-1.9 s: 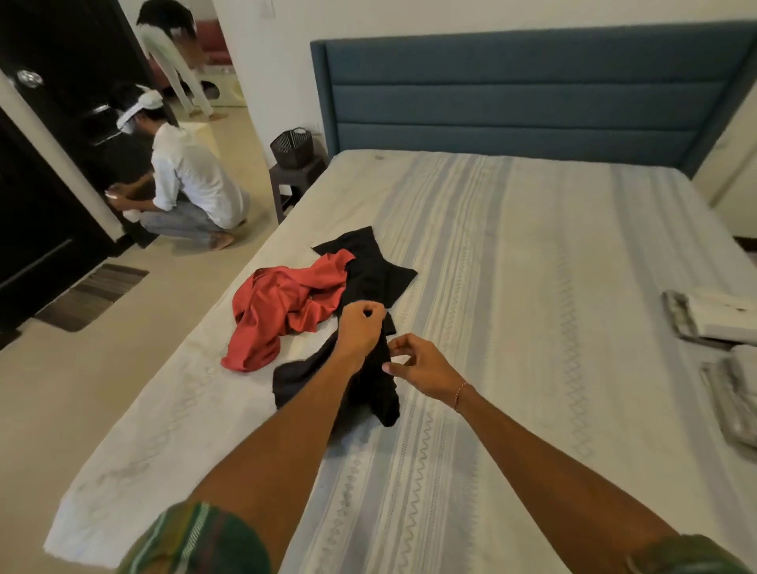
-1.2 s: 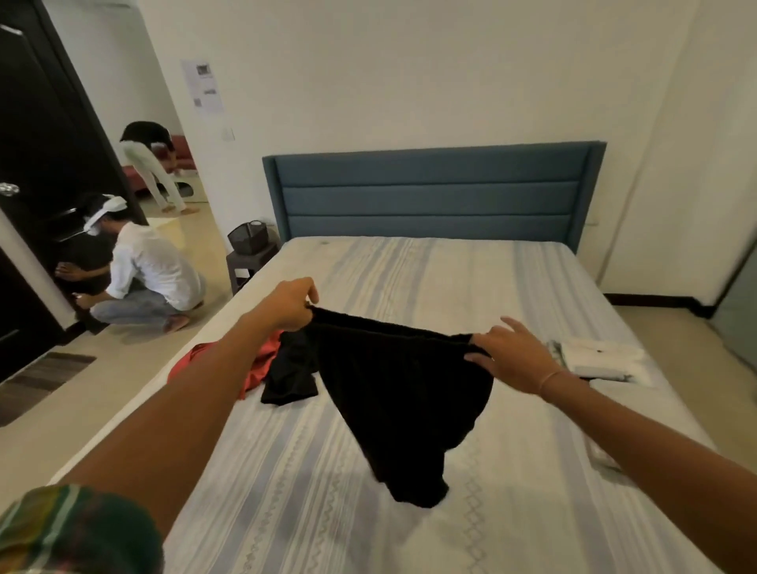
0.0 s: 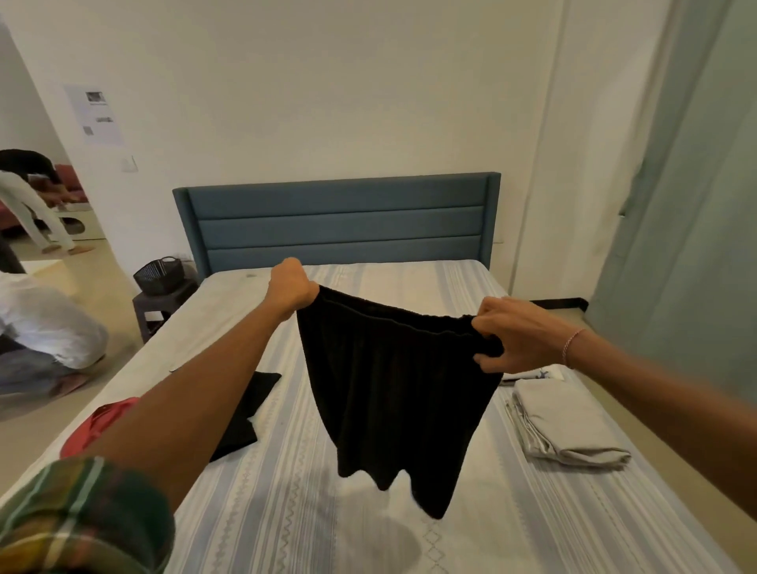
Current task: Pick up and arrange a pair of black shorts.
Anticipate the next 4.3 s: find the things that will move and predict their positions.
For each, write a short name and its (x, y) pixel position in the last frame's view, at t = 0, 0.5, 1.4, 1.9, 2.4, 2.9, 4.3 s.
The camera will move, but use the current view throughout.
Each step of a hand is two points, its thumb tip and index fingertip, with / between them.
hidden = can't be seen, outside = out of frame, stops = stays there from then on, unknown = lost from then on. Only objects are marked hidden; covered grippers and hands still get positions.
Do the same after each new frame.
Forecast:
black shorts: (396, 396) (380, 418) (419, 392) (448, 378) (440, 382) (459, 383) (444, 384)
left hand: (302, 285)/(302, 285) (345, 311)/(343, 309) (335, 285)/(337, 294) (344, 279)/(359, 290) (386, 286)/(368, 282) (384, 273)/(379, 272) (417, 302)/(426, 292)
right hand: (473, 356)/(493, 345) (473, 322)/(476, 327) (509, 304)/(499, 304) (534, 289)/(545, 290) (546, 289)/(554, 287) (540, 292)/(516, 283) (458, 275)/(457, 277)

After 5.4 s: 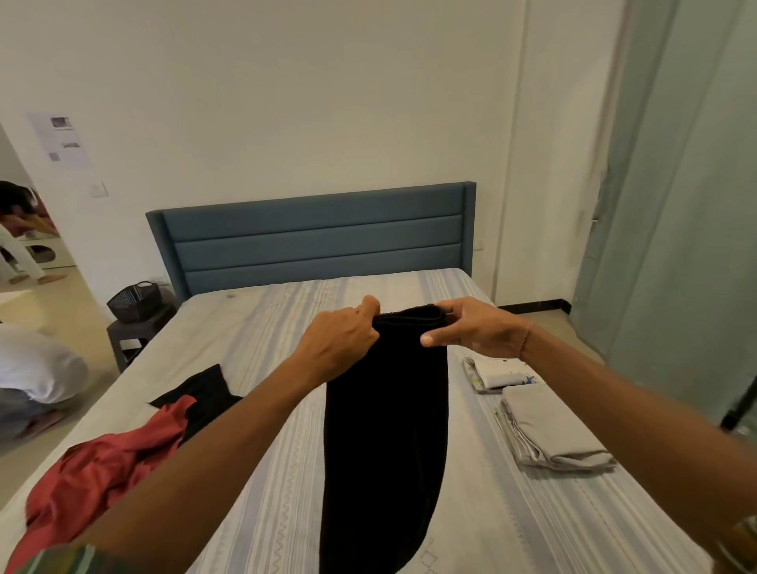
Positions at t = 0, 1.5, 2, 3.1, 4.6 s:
black shorts: (386, 438) (383, 415) (373, 413) (353, 492) outside
left hand: (373, 315)/(372, 313) (413, 291)/(389, 285) (390, 257)/(362, 260) (368, 224)/(325, 236) (279, 551)/outside
right hand: (425, 335)/(416, 326) (448, 476)/(443, 439) (456, 466)/(452, 453) (453, 436)/(419, 447) (400, 491)/(402, 493)

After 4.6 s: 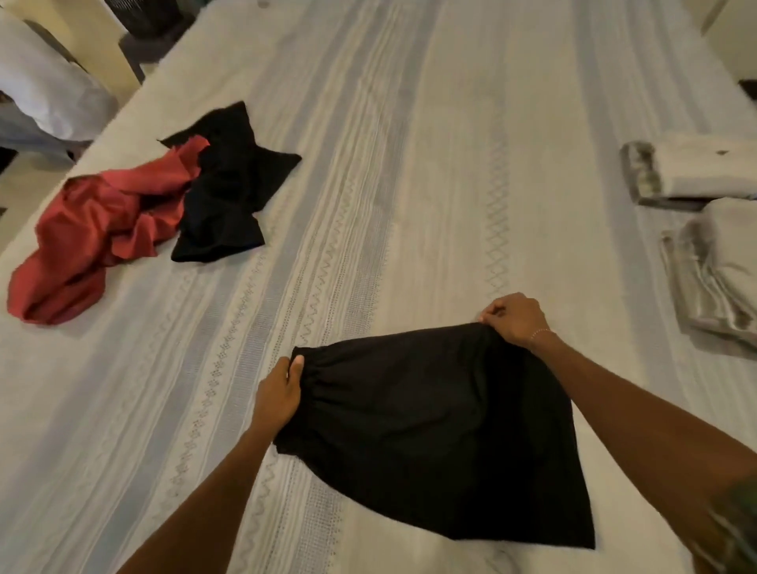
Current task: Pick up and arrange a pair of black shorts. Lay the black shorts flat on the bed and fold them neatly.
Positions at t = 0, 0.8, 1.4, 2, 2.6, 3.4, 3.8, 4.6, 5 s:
black shorts: (444, 432) (436, 421) (437, 418) (438, 418) (442, 424) (439, 426) (434, 428) (451, 434) (433, 452)
left hand: (298, 354)/(297, 380) (301, 367)/(293, 386) (397, 359)/(382, 333) (484, 373)/(467, 328) (504, 440)/(490, 392) (518, 410)/(501, 352) (515, 419)/(500, 359) (431, 354)/(427, 339) (425, 418)/(412, 403)
right hand: (479, 319)/(480, 322) (526, 343)/(537, 344) (541, 339)/(546, 337) (551, 388)/(568, 394) (577, 509)/(574, 502) (552, 335)/(561, 365) (564, 336)/(563, 331) (503, 341)/(500, 331) (498, 451)/(516, 448)

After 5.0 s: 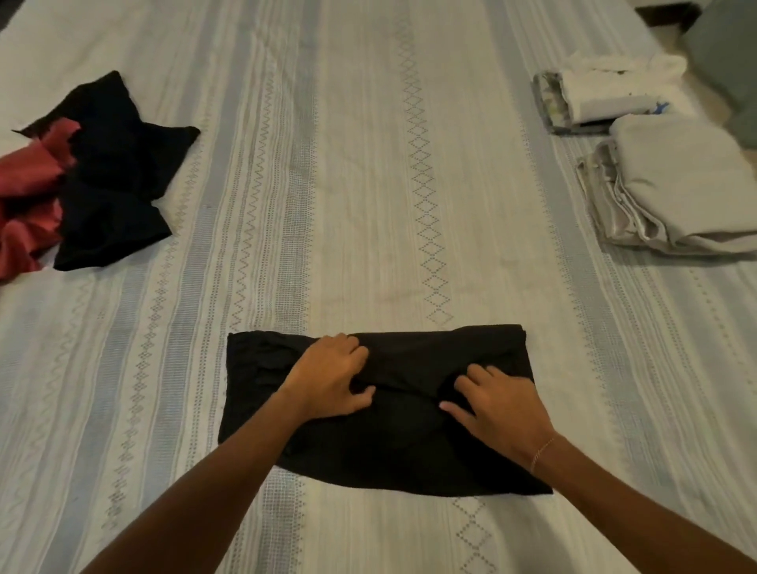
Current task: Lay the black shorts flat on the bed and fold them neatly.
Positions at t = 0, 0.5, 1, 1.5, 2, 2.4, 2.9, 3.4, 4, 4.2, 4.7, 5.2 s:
black shorts: (384, 414) (387, 417) (381, 406) (386, 408) (378, 406) (377, 410) (323, 399) (312, 400) (302, 400) (306, 399) (368, 373) (633, 262)
left hand: (371, 383)/(356, 371) (413, 385)/(402, 354) (476, 378)/(457, 352) (453, 351)/(450, 364) (473, 380)/(478, 352) (494, 353)/(491, 362) (313, 322)/(324, 330) (244, 335)/(252, 340) (232, 339)/(220, 348) (241, 350)/(231, 379) (290, 306)/(297, 316) (585, 170)/(534, 193)
right hand: (446, 399)/(464, 392) (493, 357)/(498, 333) (507, 336)/(505, 329) (523, 346)/(527, 332) (524, 362)/(536, 368) (492, 360)/(490, 354) (319, 418)/(332, 392) (247, 427)/(242, 408) (347, 350)/(364, 343) (344, 359)/(363, 363) (433, 324)/(427, 320) (754, 199)/(708, 197)

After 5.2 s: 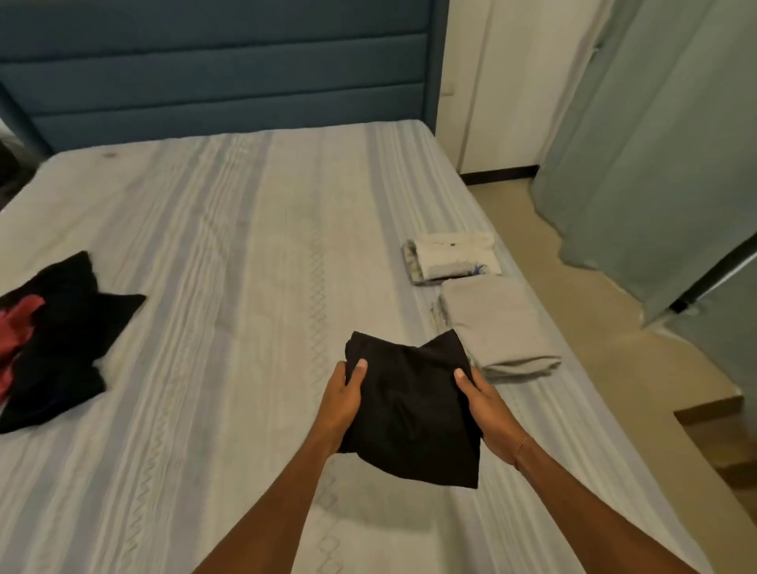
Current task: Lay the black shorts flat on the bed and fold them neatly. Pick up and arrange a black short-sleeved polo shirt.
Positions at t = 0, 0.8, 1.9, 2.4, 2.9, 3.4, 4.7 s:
black shorts: (410, 406) (503, 316) (498, 318) (493, 337) stops
left hand: (361, 357)/(352, 361) (466, 295)/(451, 299) (503, 352)/(468, 298) (406, 386)/(359, 304) (158, 504)/(108, 406) outside (14, 451)/(4, 423)
right hand: (454, 368)/(447, 361) (534, 290)/(531, 281) (487, 324)/(494, 294) (403, 346)/(410, 296) (190, 415)/(201, 357) (16, 498)/(22, 432) (58, 421)/(54, 402)

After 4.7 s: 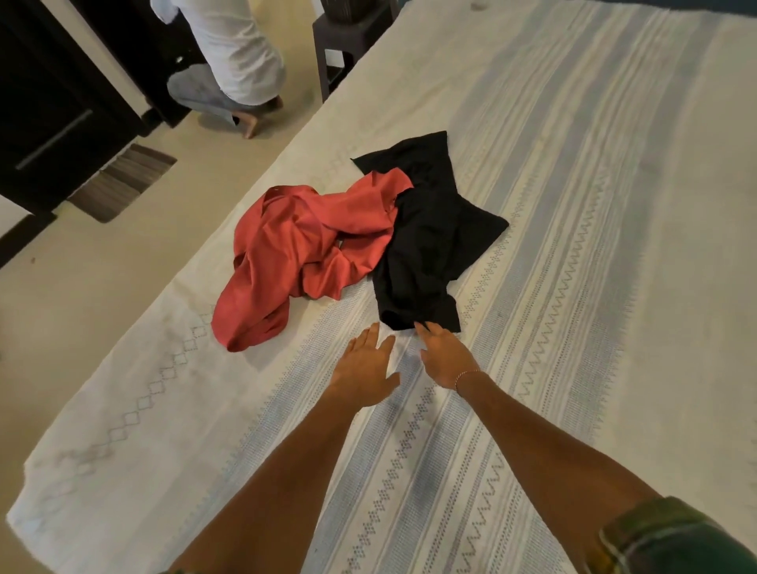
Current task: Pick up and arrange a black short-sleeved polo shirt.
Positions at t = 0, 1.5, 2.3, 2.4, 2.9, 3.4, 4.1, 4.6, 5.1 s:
black short-sleeved polo shirt: (428, 231) outside outside outside outside outside outside outside (682, 564)

